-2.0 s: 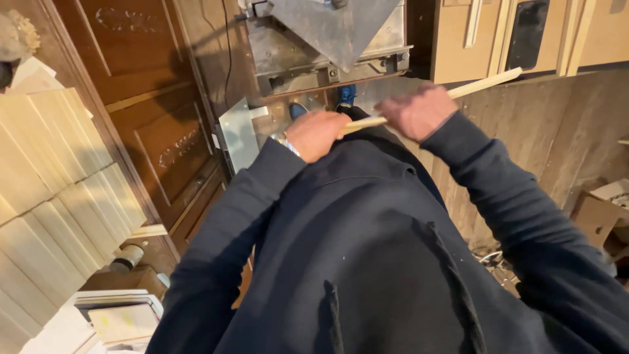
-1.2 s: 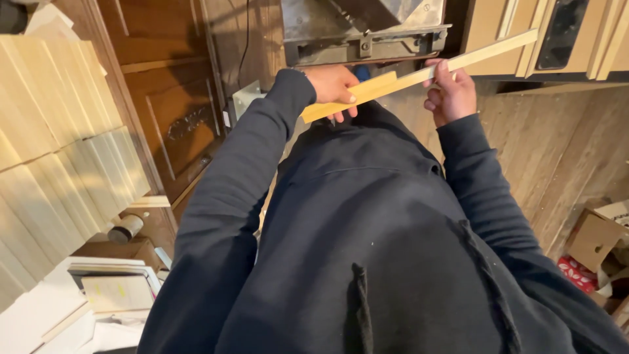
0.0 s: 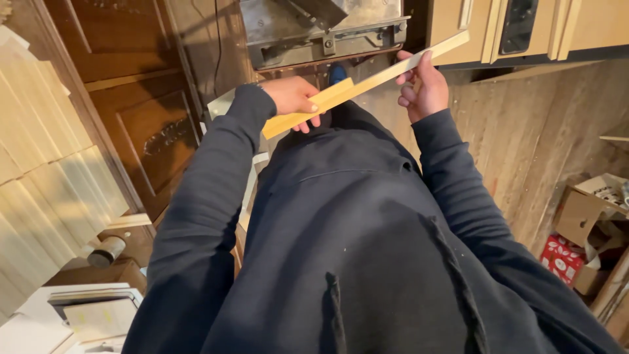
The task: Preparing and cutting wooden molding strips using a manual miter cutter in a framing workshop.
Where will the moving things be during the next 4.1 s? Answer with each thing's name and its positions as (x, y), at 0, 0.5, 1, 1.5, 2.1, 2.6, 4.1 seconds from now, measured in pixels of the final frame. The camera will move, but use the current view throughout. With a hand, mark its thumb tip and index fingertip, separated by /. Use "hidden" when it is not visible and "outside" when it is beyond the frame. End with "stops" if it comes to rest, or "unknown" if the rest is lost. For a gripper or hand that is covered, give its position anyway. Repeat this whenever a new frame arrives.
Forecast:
medium-length wooden molding strip: (366, 86) (363, 84) (352, 95) (357, 97) (355, 111) stops
short mitered wooden molding piece: (316, 100) (313, 99) (308, 107) (314, 111) (311, 117) stops
short wooden molding piece: (490, 31) (490, 31) (490, 31) (491, 20) (436, 61) (405, 89) (400, 99)
left hand: (314, 106)/(320, 112) (312, 106)/(316, 113) (305, 113)/(309, 119) (311, 118)/(316, 123) (306, 120)/(310, 125) stops
right hand: (431, 52)/(400, 55) (453, 46)/(424, 47) (489, 41)/(485, 48) (493, 23)/(503, 25) (463, 58)/(463, 51) (425, 83)/(426, 74) (418, 91)/(419, 82)

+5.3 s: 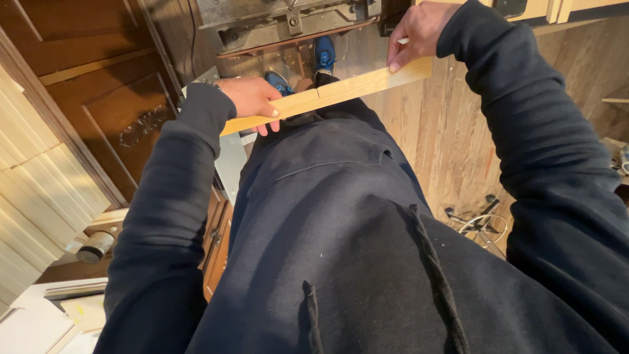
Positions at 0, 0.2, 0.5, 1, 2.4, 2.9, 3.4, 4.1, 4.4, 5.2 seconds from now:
medium-length wooden molding strip: (327, 99) (328, 99) (328, 99) (328, 100) (328, 101) (328, 103) (329, 102) (330, 103) (335, 97) (369, 62)
short mitered wooden molding piece: (278, 104) (278, 104) (279, 104) (279, 104) (279, 105) (280, 106) (280, 106) (281, 109) (283, 108) (303, 90)
short wooden molding piece: (374, 79) (374, 78) (374, 78) (375, 79) (374, 80) (375, 81) (376, 81) (382, 73) (467, 3) outside
left hand: (275, 111)/(281, 116) (275, 111)/(282, 117) (275, 112)/(282, 117) (275, 113)/(282, 117) (275, 113)/(282, 117) (276, 114)/(281, 118) (276, 114)/(283, 120) (278, 116)/(283, 121) (277, 116)/(283, 120) (297, 94)/(302, 94)
right hand: (393, 69)/(394, 57) (392, 70)/(394, 58) (393, 70)/(394, 59) (393, 70)/(394, 60) (392, 72)/(394, 63) (393, 72)/(395, 63) (393, 74)/(395, 64) (403, 65)/(405, 57) outside (472, 6)/(448, 23)

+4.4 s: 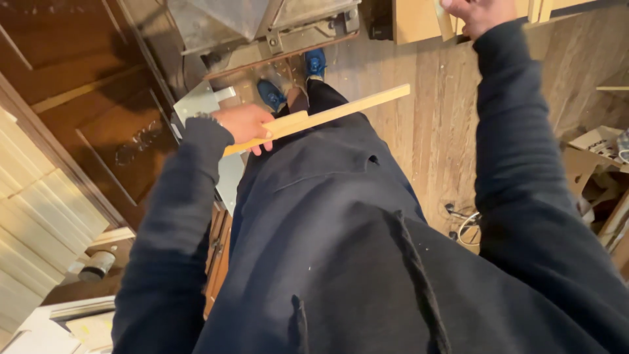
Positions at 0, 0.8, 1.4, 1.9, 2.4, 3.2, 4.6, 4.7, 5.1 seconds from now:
medium-length wooden molding strip: (317, 119) (346, 86) (322, 102) (305, 110) (307, 82) outside outside stops
short mitered wooden molding piece: (273, 126) (291, 108) (281, 106) (246, 132) (233, 125) (225, 114) (295, 135) (302, 137) (287, 129)
short wooden molding piece: (443, 18) (428, 1) stops
left hand: (268, 134)/(274, 137) (285, 112)/(290, 112) (268, 111)/(278, 89) (236, 134)/(244, 133) (221, 130)/(228, 125) (236, 124)/(218, 126) (292, 145)/(289, 138) (297, 146)/(296, 137) (289, 141)/(283, 135)
right hand: (443, 8)/(449, 8) (451, 17)/(429, 34) (464, 57)/(412, 74) (418, 42)/(407, 46) (314, 80)/(311, 80) outside/(421, 4) (374, 167)/(370, 182) (374, 170)/(369, 185) (406, 156)/(395, 166)

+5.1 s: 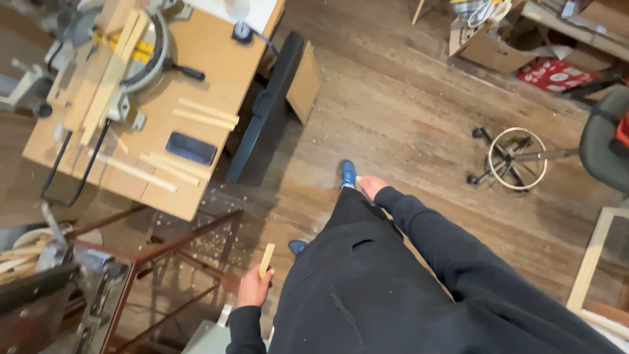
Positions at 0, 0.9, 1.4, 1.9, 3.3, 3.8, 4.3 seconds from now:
short mitered wooden molding piece: (265, 263) outside outside outside hidden hidden hidden
left hand: (272, 268)/(269, 267) outside outside outside unknown
right hand: (358, 177)/(362, 190) outside outside outside outside outside outside

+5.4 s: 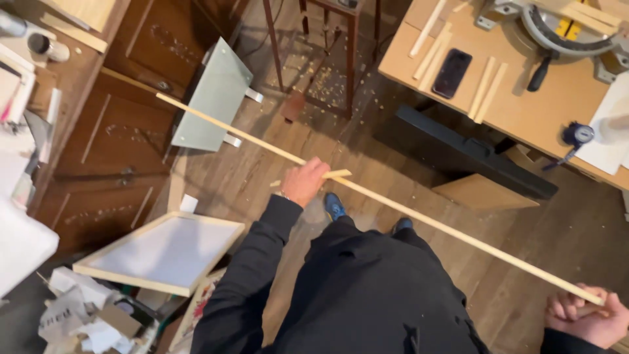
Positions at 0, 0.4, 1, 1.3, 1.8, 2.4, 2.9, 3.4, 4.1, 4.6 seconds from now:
short mitered wooden molding piece: (318, 177) (262, 176) (178, 90) (186, 32) outside outside outside outside outside outside
long wooden molding strip: (403, 209) (333, 198) (314, 142) (313, 100) (303, 43) (294, 32) (307, 34) (337, 32) (341, 17) (341, 19)
left hand: (327, 178)/(328, 173) (271, 176)/(273, 175) (193, 88)/(190, 82) (193, 32)/(196, 23) outside outside outside outside outside outside
right hand: (609, 300)/(591, 309) (438, 240)/(420, 246) (447, 169)/(435, 182) (470, 134)/(454, 143) (373, 37)/(367, 45) (368, 25)/(355, 40) (369, 42)/(360, 52) (404, 19)/(394, 33) (413, 2)/(402, 17) (414, 11)/(407, 25)

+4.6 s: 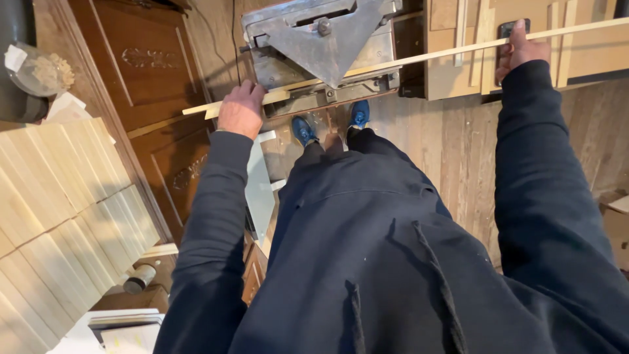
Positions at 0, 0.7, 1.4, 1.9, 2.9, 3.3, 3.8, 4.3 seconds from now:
short mitered wooden molding piece: (252, 102) (260, 103) (261, 96) (259, 102) (259, 99) (260, 99) (255, 95) (288, 84)
long wooden molding strip: (408, 60) (394, 67) (414, 53) (410, 55) (409, 55) (408, 53) (407, 55) (402, 62)
left hand: (260, 101)/(262, 95) (273, 101)/(276, 93) (270, 95)/(274, 86) (267, 97)/(275, 84) (273, 98)/(277, 86) (275, 96)/(278, 82) (278, 89)/(268, 73) (263, 90)/(266, 87)
right hand: (520, 20)/(513, 40) (435, 55)/(446, 45) (360, 76)/(360, 67) (362, 74)/(361, 69) (364, 74)/(363, 67) (365, 74)/(365, 64) (362, 76)/(365, 68) (365, 77)/(370, 71)

